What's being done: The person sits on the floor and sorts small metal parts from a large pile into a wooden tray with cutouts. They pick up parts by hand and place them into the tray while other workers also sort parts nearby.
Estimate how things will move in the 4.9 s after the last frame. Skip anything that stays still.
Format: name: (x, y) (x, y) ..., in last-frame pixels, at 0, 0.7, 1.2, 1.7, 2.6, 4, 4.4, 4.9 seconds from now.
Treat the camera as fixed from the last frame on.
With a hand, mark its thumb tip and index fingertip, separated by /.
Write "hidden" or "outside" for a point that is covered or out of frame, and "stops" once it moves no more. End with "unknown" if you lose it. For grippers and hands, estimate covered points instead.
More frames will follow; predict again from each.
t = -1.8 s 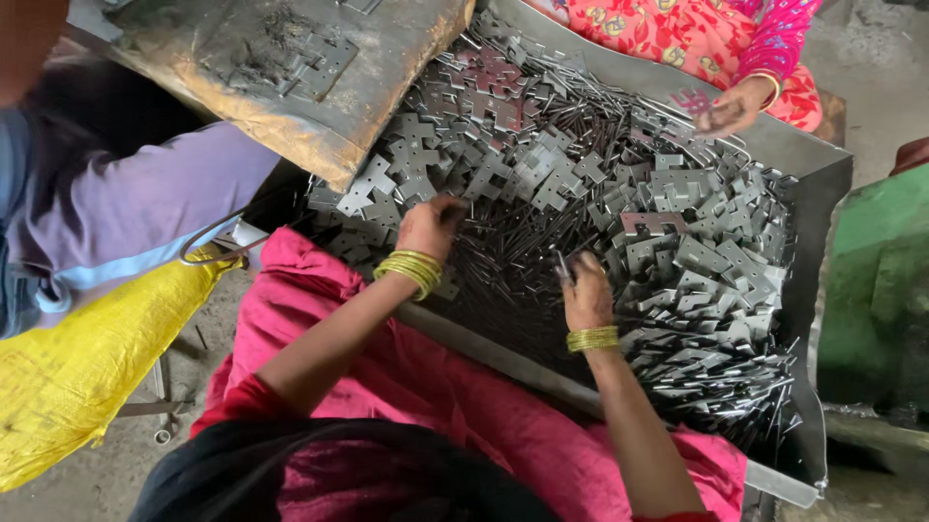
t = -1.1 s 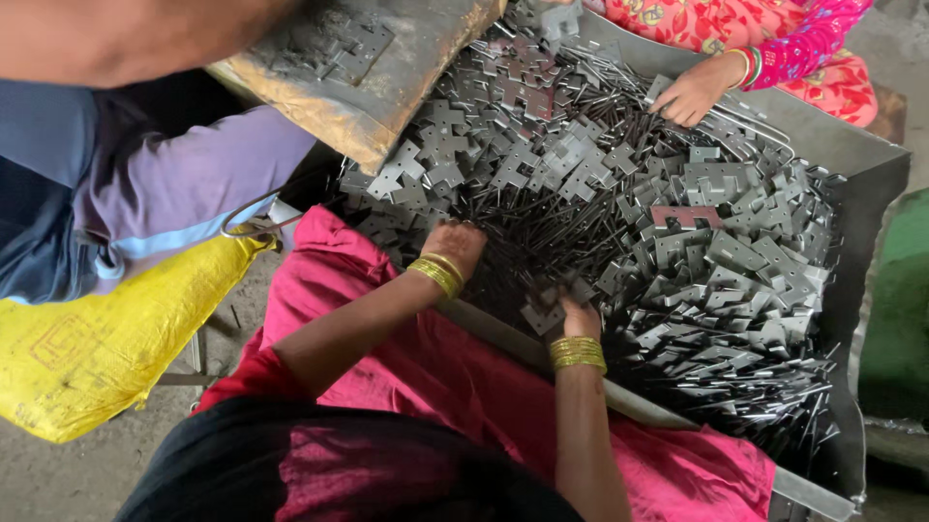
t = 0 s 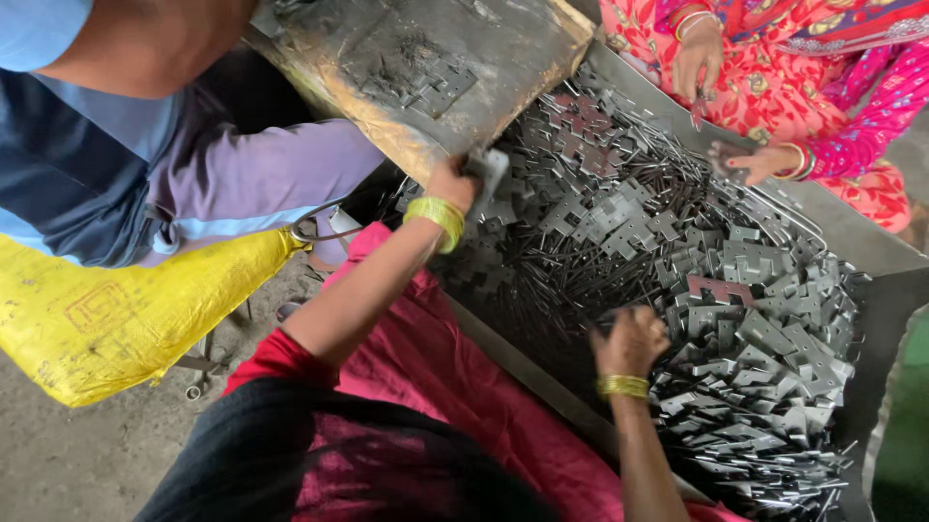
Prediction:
grey metal hinge: (486, 177) (406, 54) (406, 54) hidden hidden hidden hidden hidden
grey metal hinge: hidden hidden hidden hidden (600, 359) (547, 287) (555, 290) (507, 149)
left hand: (481, 171)/(482, 149) (489, 212)/(490, 197) (527, 263)/(521, 263) (472, 280)/(478, 271) (522, 297)/(518, 285) (537, 303)/(532, 269) (541, 310)/(534, 276) (500, 166)/(484, 140)
right hand: (585, 329)/(611, 318) (546, 319)/(600, 313) (696, 345)/(694, 333) (581, 307)/(581, 298) (602, 344)/(603, 335) (656, 360)/(654, 341) (633, 318)/(657, 307) (628, 339)/(634, 321)

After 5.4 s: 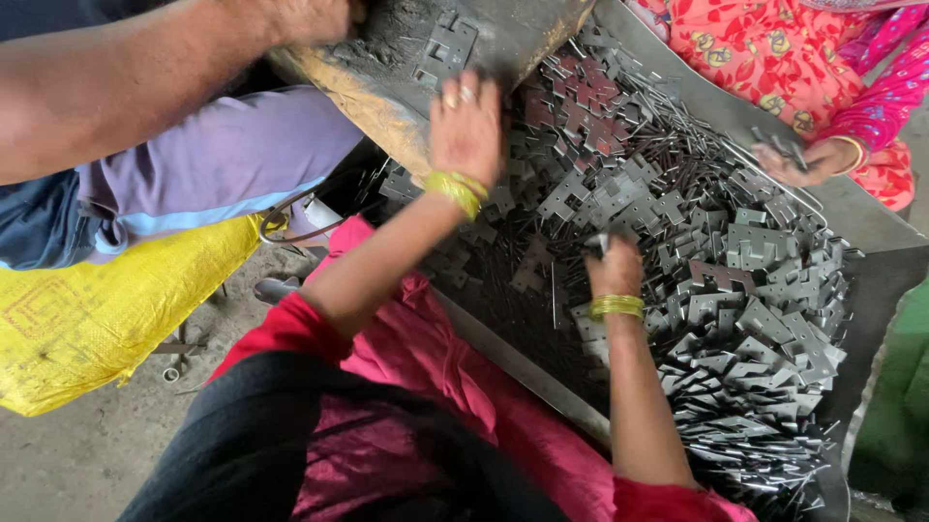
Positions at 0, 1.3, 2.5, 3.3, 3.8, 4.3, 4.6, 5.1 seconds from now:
grey metal hinge: hidden (509, 248) (435, 52) (435, 52) hidden hidden hidden hidden
grey metal hinge: hidden hidden hidden (542, 290) (520, 266) (493, 112) (465, 220) (506, 44)
left hand: (484, 122)/(482, 91) (499, 244)/(496, 224) (552, 198)/(546, 198) (527, 298)/(530, 276) (511, 260)/(507, 241) (477, 103)/(476, 67) (454, 221)/(453, 190) (480, 64)/(479, 29)
right hand: (596, 253)/(599, 248) (540, 276)/(570, 275) (588, 268)/(587, 262) (570, 271)/(546, 283) (575, 345)/(592, 321) (676, 338)/(645, 331) (574, 275)/(581, 278) (658, 333)/(660, 332)

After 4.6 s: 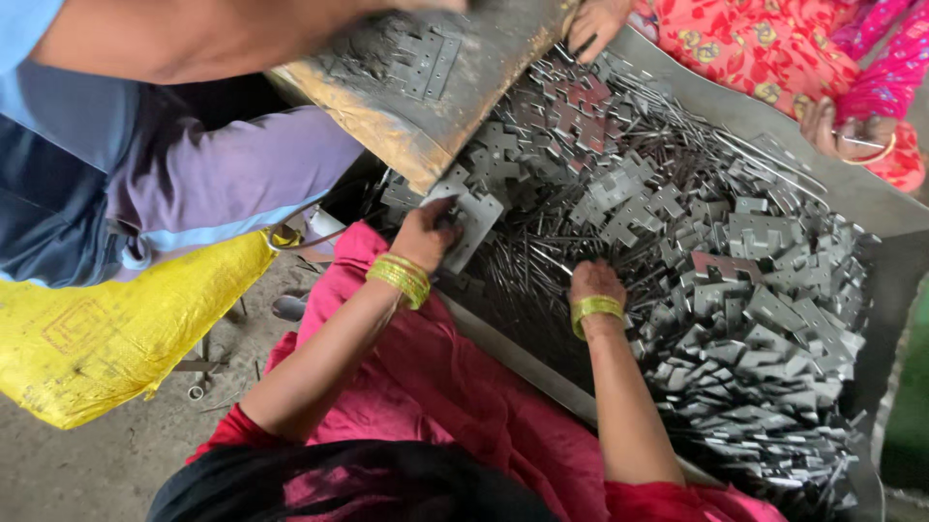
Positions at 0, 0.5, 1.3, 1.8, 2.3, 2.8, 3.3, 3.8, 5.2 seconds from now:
grey metal hinge: (467, 225) (495, 55) (414, 59) (414, 59) (414, 59) (414, 59) hidden hidden hidden
grey metal hinge: hidden (675, 347) (622, 392) (590, 379) (587, 375) (567, 311) (515, 276) (457, 45) hidden
notched metal hinge: hidden hidden hidden (551, 309) (551, 309) (551, 309) (551, 309) (551, 309) (481, 253)
left hand: (458, 227)/(455, 197) (473, 75)/(471, 43) (575, 290)/(584, 279) (578, 202)/(576, 192) (489, 196)/(491, 173) (565, 257)/(569, 246) (515, 274)/(512, 262) (449, 54)/(431, 18) (474, 249)/(464, 222)
right hand: (581, 276)/(589, 278) (667, 327)/(669, 326) (645, 378)/(647, 366) (615, 363)/(614, 347) (611, 354)/(605, 334) (597, 301)/(571, 285) (580, 300)/(592, 298) (631, 307)/(644, 310) (547, 251)/(558, 252)

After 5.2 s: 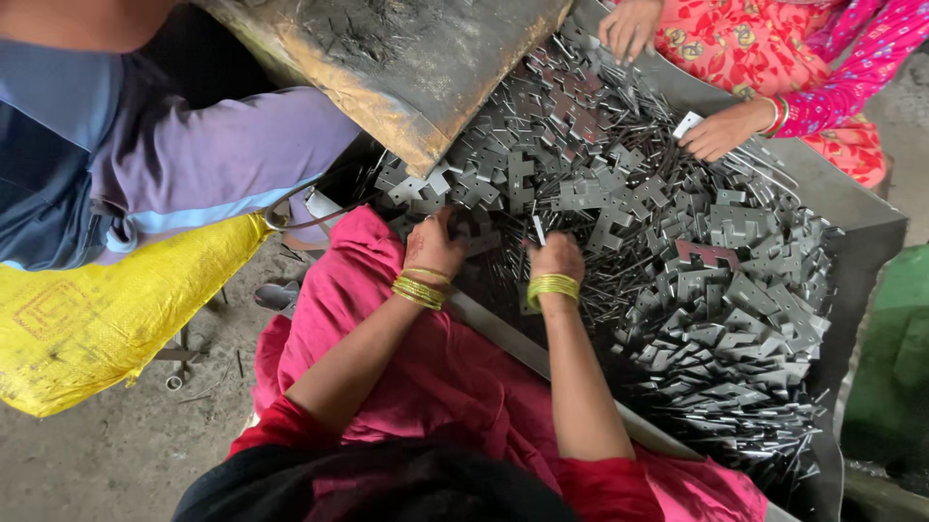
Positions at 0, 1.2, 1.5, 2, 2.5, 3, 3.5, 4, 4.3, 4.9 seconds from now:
notched metal hinge: (476, 239) (457, 51) (425, 37) (425, 37) hidden hidden hidden hidden hidden hidden
grey metal hinge: hidden hidden hidden hidden (503, 241) (554, 287) (505, 256) (459, 100) (414, 44) (401, 56)
left hand: (465, 236)/(456, 210) (452, 92)/(437, 60) (539, 145)/(535, 129) (497, 219)/(492, 206) (488, 239)/(487, 225) (548, 292)/(540, 267) (483, 275)/(487, 243) (449, 125)/(434, 108) (432, 82)/(397, 40) (527, 256)/(526, 256)
right hand: (535, 240)/(546, 241) (543, 324)/(539, 281) (559, 281)/(570, 271) (553, 238)/(568, 250) (598, 276)/(589, 275) (584, 279)/(563, 278) (644, 288)/(687, 276) (607, 306)/(616, 297) (623, 303)/(626, 282) (606, 276)/(587, 273)

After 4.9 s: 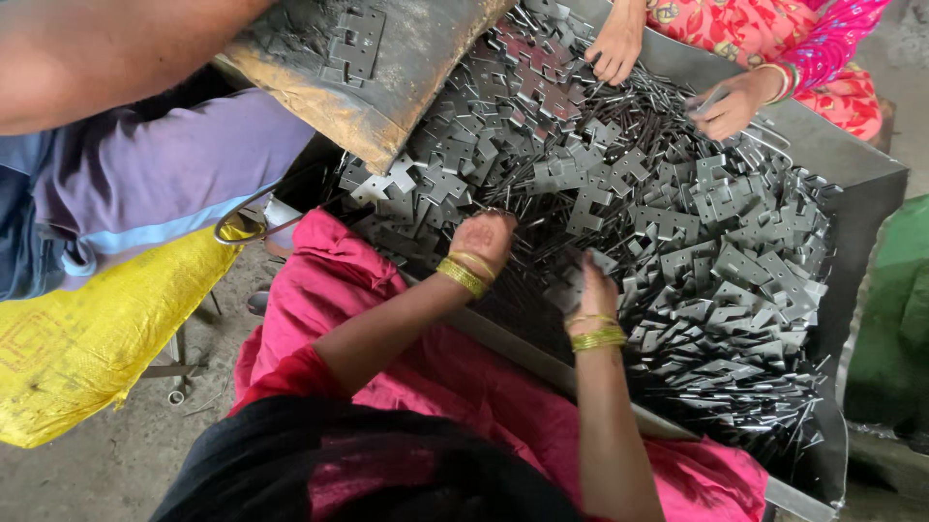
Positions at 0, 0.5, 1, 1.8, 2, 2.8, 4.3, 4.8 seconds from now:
grey metal hinge: (578, 281) (584, 308) (560, 286) (435, 0) (430, 1) (409, 5) stops
grey metal hinge: hidden hidden hidden (509, 314) (509, 314) (524, 271) (579, 277) (510, 258)
left hand: (510, 241)/(509, 241) (592, 204)/(587, 191) (541, 293)/(537, 264) (419, 9)/outside (421, 41)/outside (448, 182)/(442, 162) (562, 277)/(562, 250) (505, 260)/(500, 233)
right hand: (591, 255)/(573, 254) (597, 295)/(600, 283) (567, 271)/(560, 268) (525, 302)/(530, 289) (530, 281)/(559, 289) (532, 260)/(521, 250) (587, 275)/(562, 269) (663, 277)/(697, 279)

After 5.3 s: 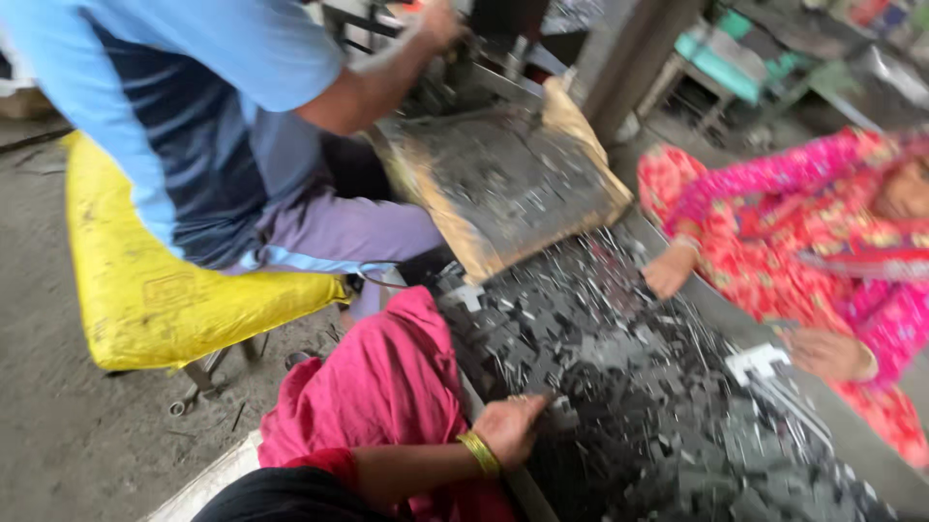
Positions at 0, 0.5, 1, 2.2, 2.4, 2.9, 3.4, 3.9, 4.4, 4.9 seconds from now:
grey metal hinge: (553, 405) (564, 418) (534, 388) (504, 207) (504, 207) hidden hidden hidden hidden hidden
grey metal hinge: hidden hidden hidden (571, 457) (572, 431) (548, 195) (540, 208) (540, 208) (540, 208) hidden
grey metal hinge: hidden hidden hidden hidden hidden hidden hidden (675, 514) (558, 461) (534, 414)
left hand: (532, 429)/(545, 402) (542, 435)/(561, 404) (518, 408)/(520, 370) (565, 422)/(569, 413) (556, 441)/(548, 417) (546, 202)/(536, 177) (500, 350)/(507, 341) (547, 366)/(550, 360) (546, 430)/(537, 409) (532, 411)/(541, 397)

